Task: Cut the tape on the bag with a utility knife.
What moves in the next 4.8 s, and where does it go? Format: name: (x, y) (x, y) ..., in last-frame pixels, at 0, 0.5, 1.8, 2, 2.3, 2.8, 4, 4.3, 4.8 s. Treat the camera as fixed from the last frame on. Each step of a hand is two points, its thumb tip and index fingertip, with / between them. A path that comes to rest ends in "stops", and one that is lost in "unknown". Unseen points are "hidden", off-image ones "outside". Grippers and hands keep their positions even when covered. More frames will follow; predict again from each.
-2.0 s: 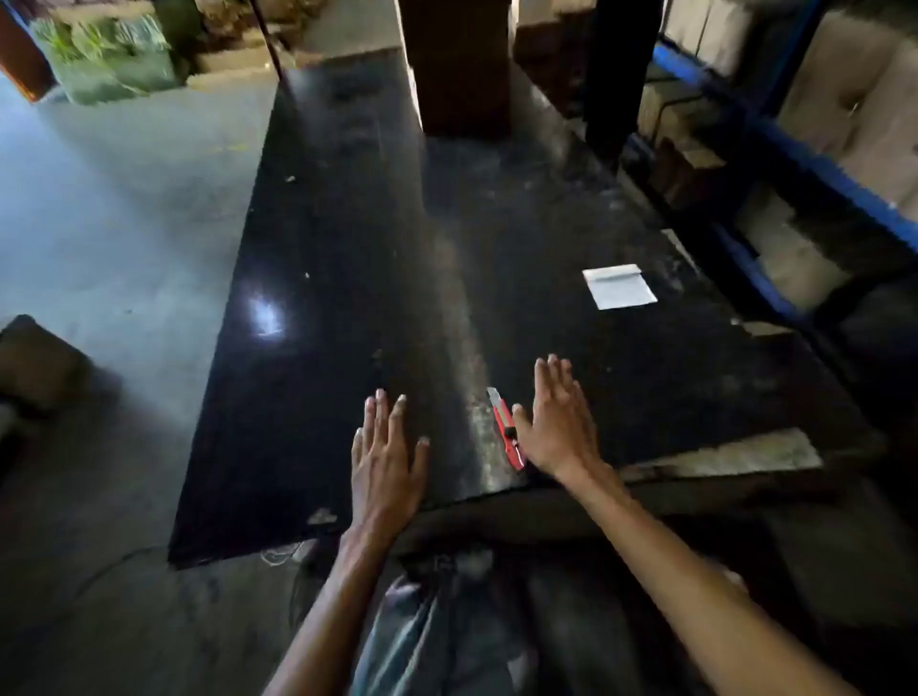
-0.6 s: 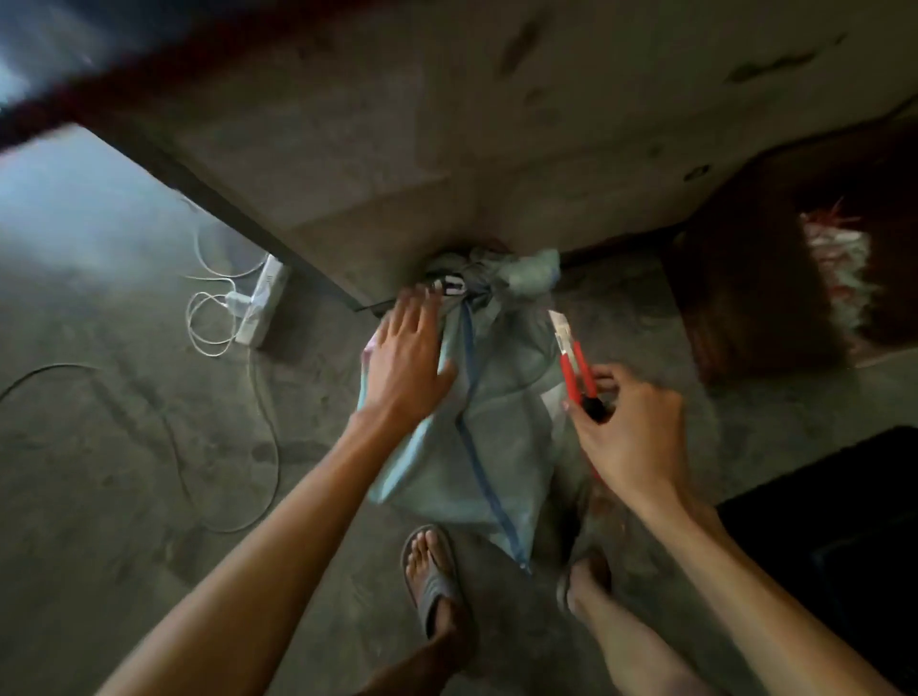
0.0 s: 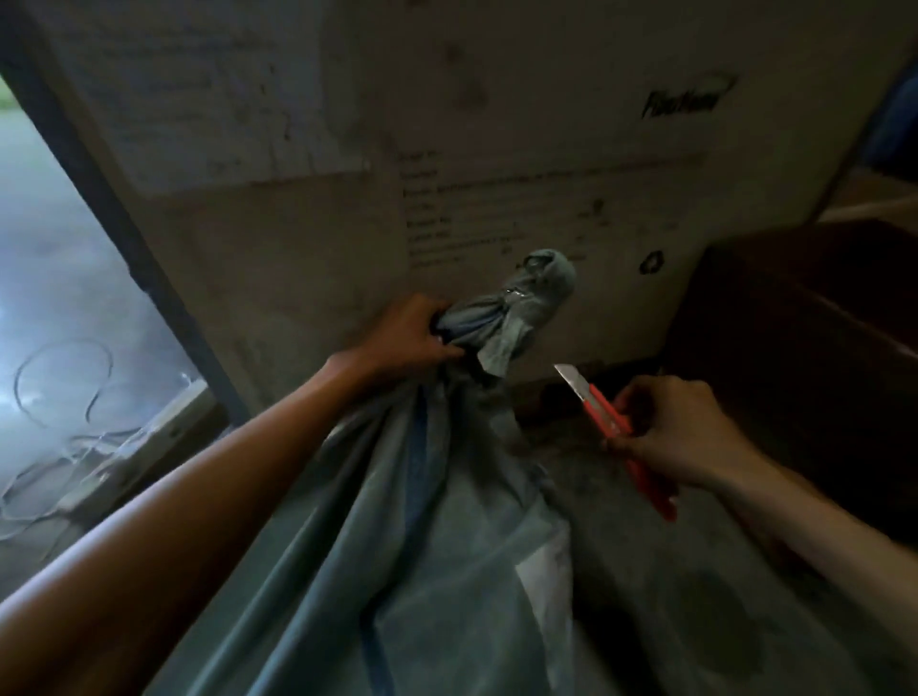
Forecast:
red utility knife: (620, 433) (645, 289) (434, 442) (430, 449) (423, 450) (415, 451) (421, 450) (432, 451) (422, 460)
pale green striped woven bag: (416, 524) (335, 678) (208, 679) (234, 666) (196, 666) (194, 650) (192, 660) outside (201, 682)
left hand: (462, 349)/(454, 328) (412, 228)/(467, 282) (342, 265)/(393, 290) (339, 266)/(392, 284) (322, 262)/(377, 273) (309, 264)/(366, 275) (304, 276)/(356, 296) (310, 272)/(365, 294) (310, 276)/(367, 290)
right hand: (605, 443)/(613, 421) (585, 285)/(624, 279) (418, 448)/(425, 378) (404, 451)/(424, 403) (390, 453)/(413, 415) (384, 444)/(410, 417) (401, 441)/(416, 430) (400, 442)/(426, 429) (377, 461)/(413, 429)

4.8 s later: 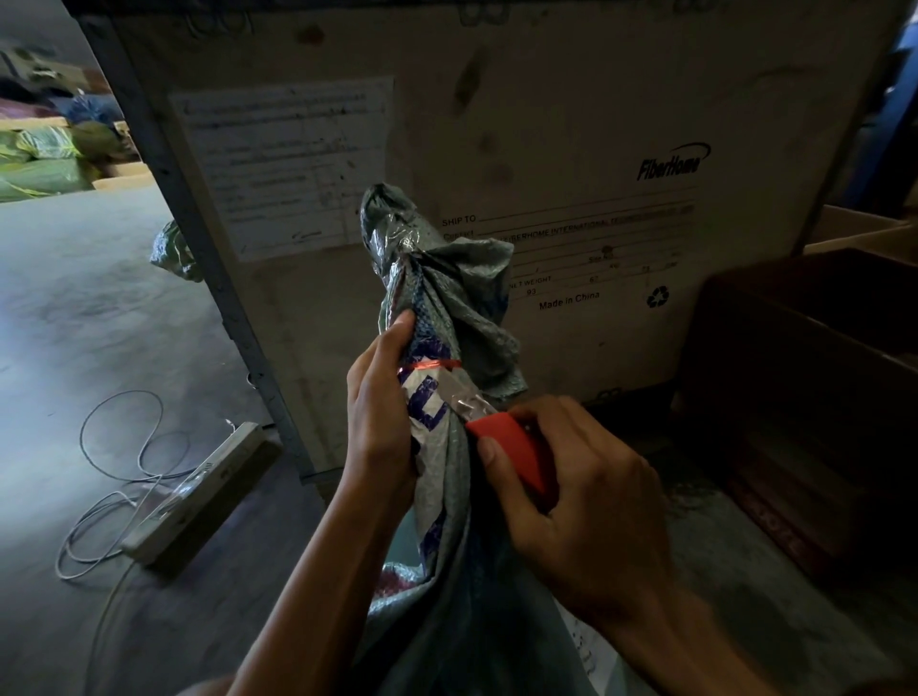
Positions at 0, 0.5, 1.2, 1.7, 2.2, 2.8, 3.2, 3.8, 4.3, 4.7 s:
red utility knife: (509, 442) (514, 442) (519, 439) (517, 442) (520, 435) (544, 419) (659, 355) (622, 355) (568, 351) (573, 349)
pale green striped woven bag: (459, 509) (464, 510) (463, 507) (465, 509) (467, 517) (485, 547) (527, 529) (510, 501) (499, 490) (506, 484)
left hand: (408, 315)/(451, 323) (414, 319)/(448, 326) (410, 316)/(444, 321) (416, 317)/(452, 323) (430, 321)/(472, 329) (432, 364)/(460, 399) (538, 398)/(530, 403) (480, 329)/(522, 351) (470, 334)/(501, 342) (491, 337)/(509, 336)
right hand: (478, 443)/(495, 424) (484, 441)/(501, 440) (490, 436)/(509, 443) (488, 436)/(510, 440) (496, 428)/(505, 426) (519, 399)/(539, 405) (572, 359)/(593, 346) (556, 380)/(577, 328) (563, 369)/(535, 377) (571, 366)/(541, 368)

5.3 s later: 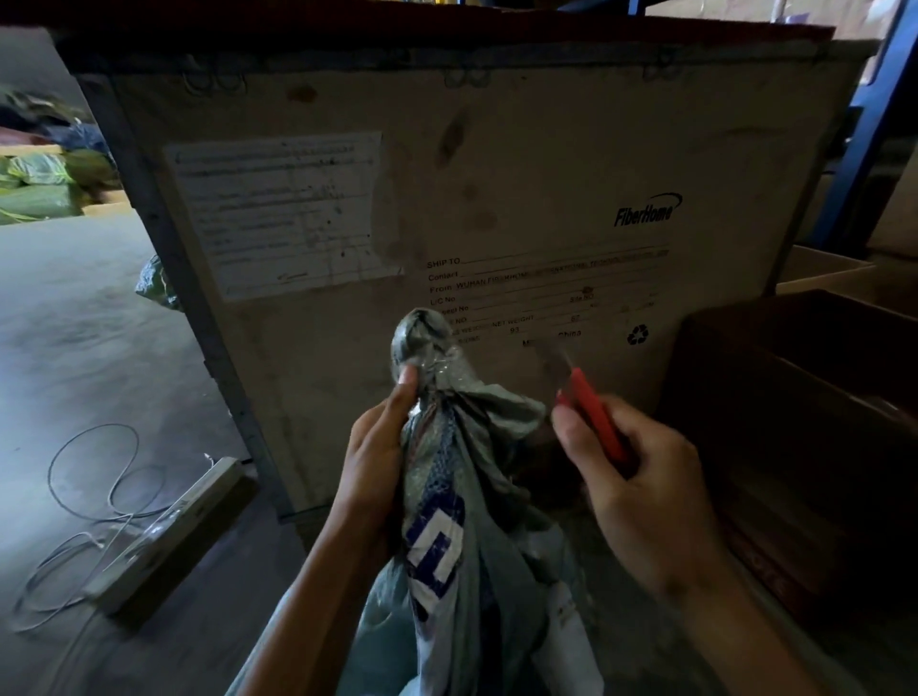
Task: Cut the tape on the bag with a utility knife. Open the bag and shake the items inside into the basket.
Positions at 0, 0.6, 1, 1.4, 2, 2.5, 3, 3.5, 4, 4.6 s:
red utility knife: (595, 412) (602, 406) (609, 407) (635, 399) outside outside stops
pale green striped woven bag: (459, 545) (515, 580) (508, 574) (501, 606) outside outside (469, 627) (493, 635) (479, 611) (484, 555)
left hand: (416, 369)/(460, 400) (511, 414)/(541, 455) (495, 398)/(534, 436) (506, 463)/(509, 467) (508, 531)/(479, 525) (507, 488)/(494, 464) (455, 436)/(471, 421) (500, 440)/(499, 523) (475, 425)/(493, 465) (362, 378)/(417, 385)
right hand: (556, 410)/(561, 455) (557, 413)/(550, 398) (582, 402)/(559, 402) (610, 401)/(609, 406) outside (565, 478)/(560, 449) (528, 383)/(584, 325) (592, 354)/(576, 326) (530, 398)/(542, 415) (632, 359)/(576, 384)

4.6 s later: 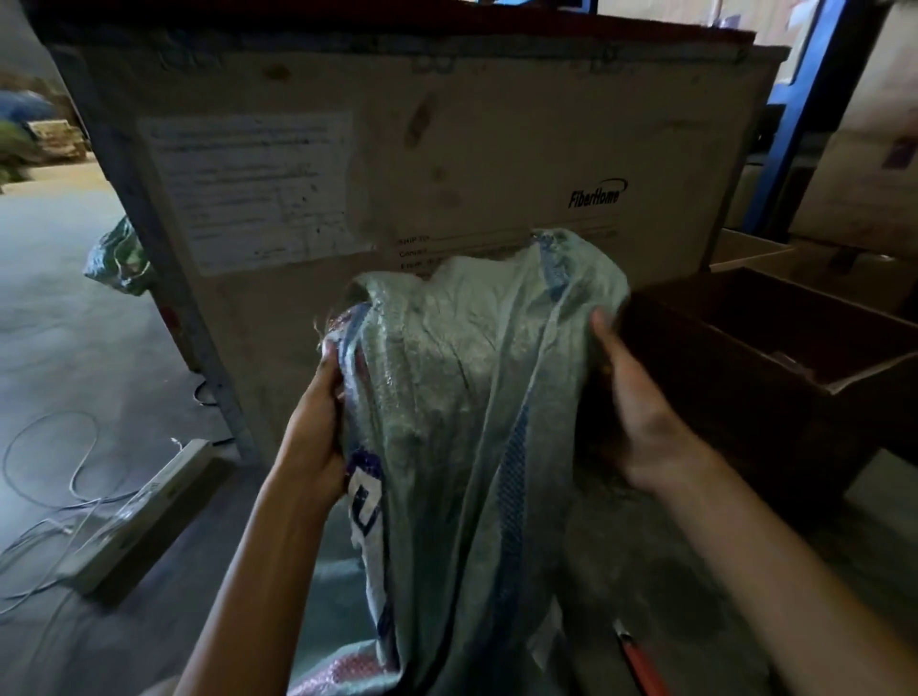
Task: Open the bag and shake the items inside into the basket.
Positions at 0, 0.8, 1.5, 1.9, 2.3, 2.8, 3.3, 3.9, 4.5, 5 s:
pale green striped woven bag: (459, 481) (454, 552) (437, 506) (569, 170) hidden hidden outside outside outside outside
left hand: (345, 339)/(394, 348) (385, 422)/(366, 403) (377, 377)/(366, 404) (295, 75)/(317, 148) unknown
right hand: (579, 313)/(534, 338) (548, 427)/(557, 400) (520, 402)/(504, 424) outside/(691, 38) unknown

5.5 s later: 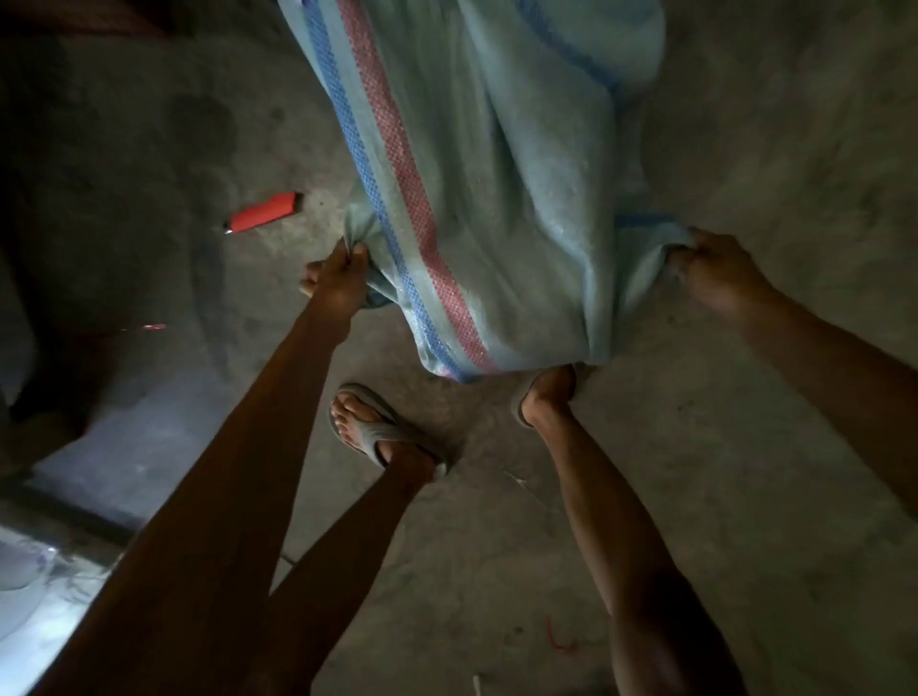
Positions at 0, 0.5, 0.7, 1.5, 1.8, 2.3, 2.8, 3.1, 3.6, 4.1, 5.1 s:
pale green striped woven bag: (495, 179) (490, 188) (479, 176) (464, 189) (468, 157) hidden hidden hidden hidden hidden hidden
left hand: (363, 251)/(362, 250) (400, 331)/(411, 338) (389, 333)/(388, 334) (394, 335)/(379, 324) (310, 299)/(320, 331) unknown
right hand: (665, 250)/(662, 241) (643, 275)/(636, 297) (632, 261)/(626, 290) (611, 267)/(614, 295) (845, 133)/(790, 227) unknown

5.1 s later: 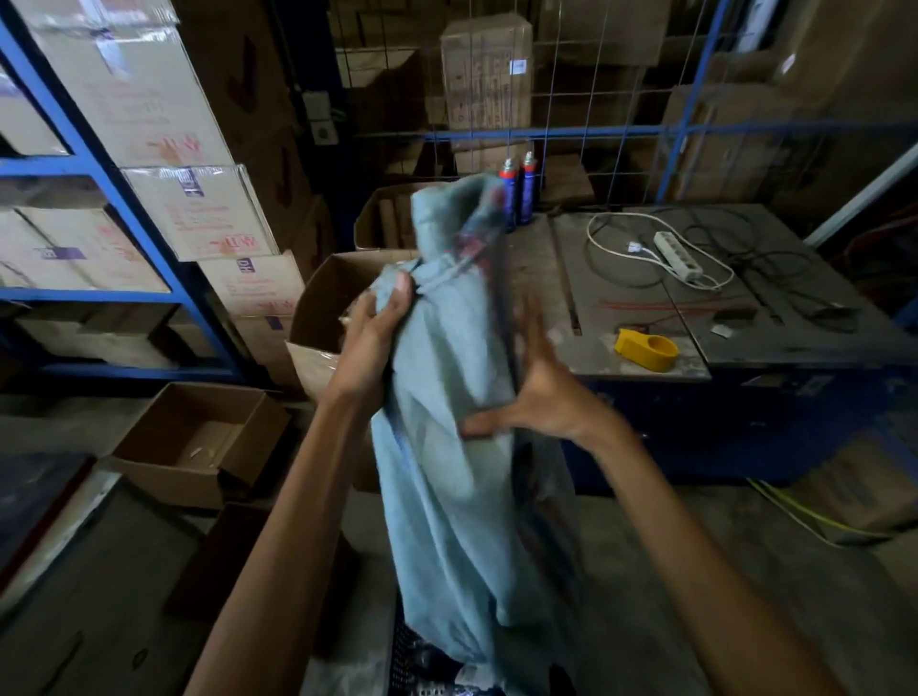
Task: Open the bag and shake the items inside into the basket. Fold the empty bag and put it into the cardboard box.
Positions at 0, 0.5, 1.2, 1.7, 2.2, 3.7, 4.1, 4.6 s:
pale green striped woven bag: (466, 438) (466, 365) (450, 416) (491, 436) (433, 428) (180, 533) (246, 568) (216, 570)
left hand: (415, 276)/(439, 279) (481, 433)/(458, 405) (384, 379)/(355, 430) (468, 411)/(448, 386) (390, 405)/(405, 406) unknown
right hand: (459, 425)/(500, 290) (424, 313)/(444, 276) (489, 402)/(489, 366) (429, 323)/(439, 267) (460, 485)/(476, 415) (195, 539)/(209, 501) (255, 597)/(262, 567) (238, 660)/(235, 630)

